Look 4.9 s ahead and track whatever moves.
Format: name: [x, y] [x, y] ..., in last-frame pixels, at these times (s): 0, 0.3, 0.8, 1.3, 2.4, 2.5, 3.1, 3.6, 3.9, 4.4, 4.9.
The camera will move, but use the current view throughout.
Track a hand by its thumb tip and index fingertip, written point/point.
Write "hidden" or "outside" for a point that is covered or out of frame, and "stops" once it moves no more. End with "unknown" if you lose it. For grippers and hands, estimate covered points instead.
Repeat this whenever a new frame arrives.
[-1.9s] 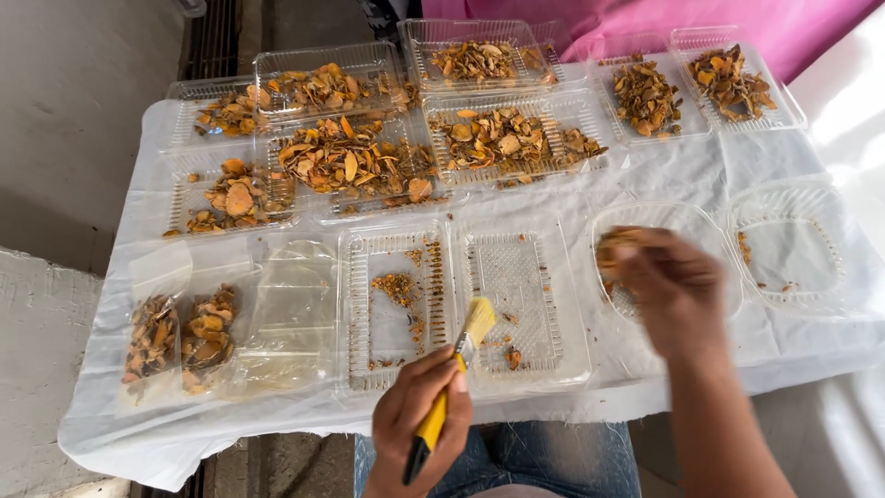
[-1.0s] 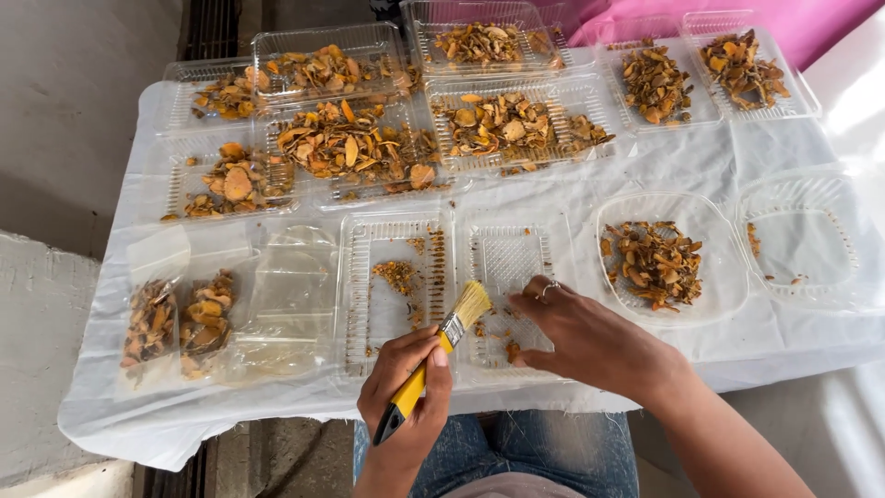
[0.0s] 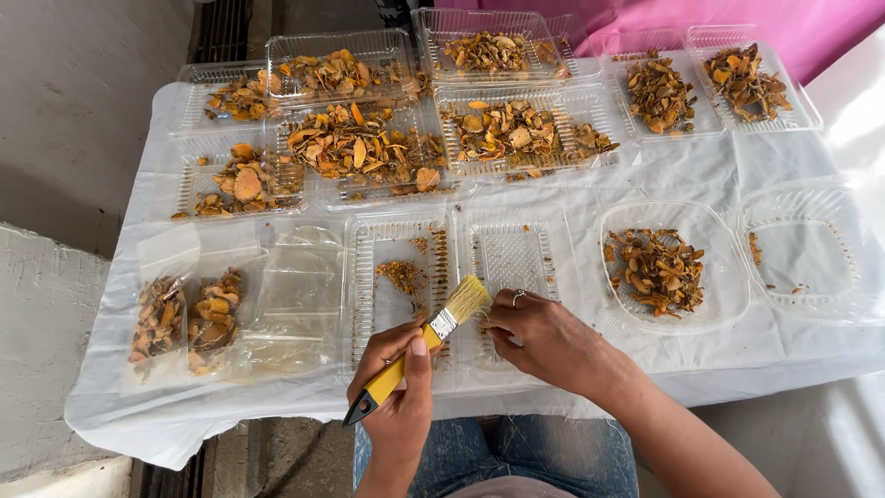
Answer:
yellow paintbrush: [418, 349] [419, 352] [484, 371] [434, 365] [426, 354] [426, 354] [444, 365] [449, 378] [400, 402] [152, 486] [330, 456]
clear rectangular clamshell with crumbs: [458, 290] [458, 290] [458, 290] [458, 290] [458, 290] [458, 290] [458, 290] [458, 290] [458, 290] [458, 290] [466, 317]
left hand: [418, 346]/[420, 334] [419, 353]/[419, 338] [486, 376]/[480, 363] [442, 362]/[438, 348] [432, 353]/[429, 337] [433, 353]/[429, 337] [452, 363]/[448, 349] [464, 375]/[458, 361] [401, 412]/[398, 390] [183, 457]/[162, 445] [373, 420]/[372, 381]
right hand: [491, 332]/[494, 337] [512, 315]/[501, 308] [540, 281]/[532, 269] [668, 263]/[668, 244] [511, 325]/[492, 310] [510, 322]/[498, 316] [535, 293]/[529, 288] [640, 276]/[631, 265] [684, 287]/[684, 259] [521, 398]/[518, 357] [512, 404]/[480, 389]

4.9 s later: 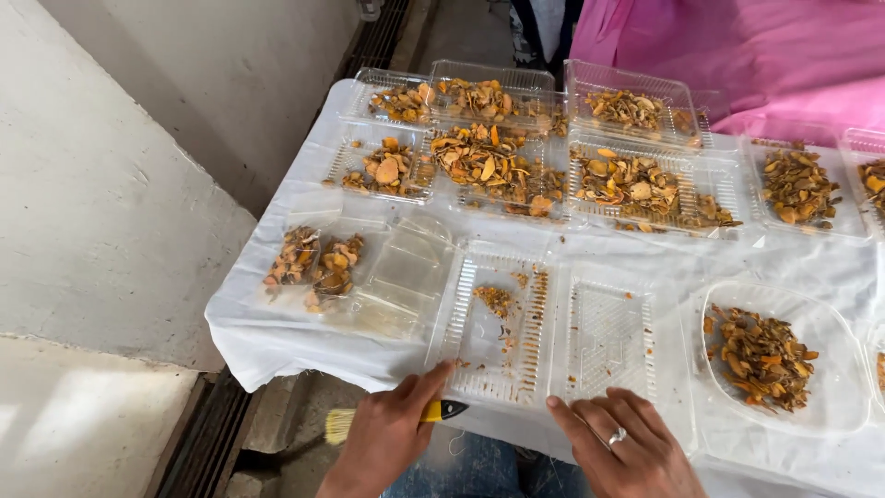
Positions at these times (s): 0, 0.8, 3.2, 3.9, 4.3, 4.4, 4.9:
yellow paintbrush: [394, 416] [178, 365] hidden [517, 221] [555, 164] [556, 171] [566, 214]
clear rectangular clamshell with crumbs: [553, 332] [339, 249] stops
rounded clear clamshell with dried slices: [843, 368] [843, 368] [833, 340] [882, 337] outside stops
clear rectangular clamshell with dried slices: [629, 147] [629, 147] [629, 147] [629, 147] [638, 137] [633, 141] [639, 178]
left hand: [436, 400]/[448, 363] [200, 352]/[228, 306] [516, 411]/[529, 380] [560, 198]/[542, 163] [556, 175]/[549, 161] [563, 185]/[564, 181] [582, 211]/[557, 183]
right hand: [581, 423]/[554, 399] [379, 322]/[335, 310] outside outside [777, 398]/[783, 361] [713, 367]/[705, 325] [657, 267]/[634, 274]

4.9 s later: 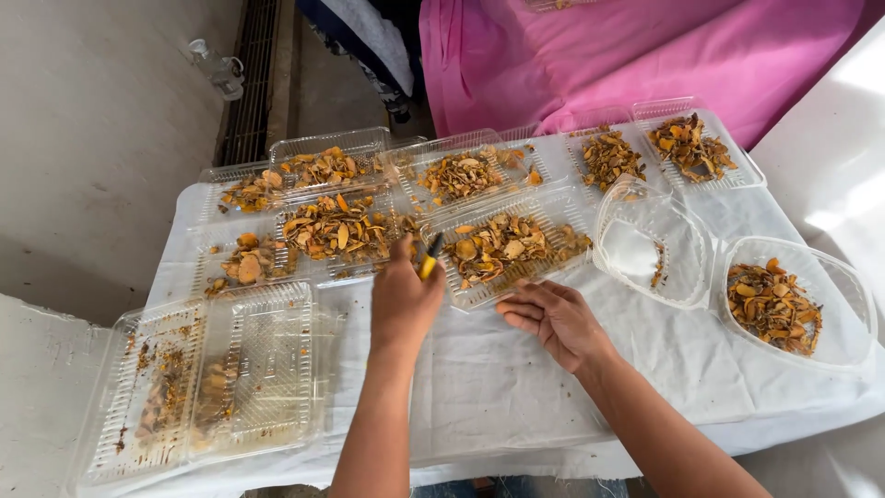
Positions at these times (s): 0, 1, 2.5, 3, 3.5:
yellow paintbrush: [426, 267] [364, 404] hidden hidden hidden
rounded clear clamshell with dried slices: [718, 274] [718, 274] [718, 274] [718, 274] [720, 305]
clear rectangular clamshell with dried slices: [480, 212] [445, 344] [487, 390] hidden hidden
left hand: [436, 262]/[410, 240] [385, 384]/[363, 376] [498, 487]/[485, 465] unknown
right hand: [522, 285]/[511, 293] [549, 424]/[539, 426] [492, 293]/[494, 294] [538, 266]/[527, 243] [671, 361]/[651, 343]

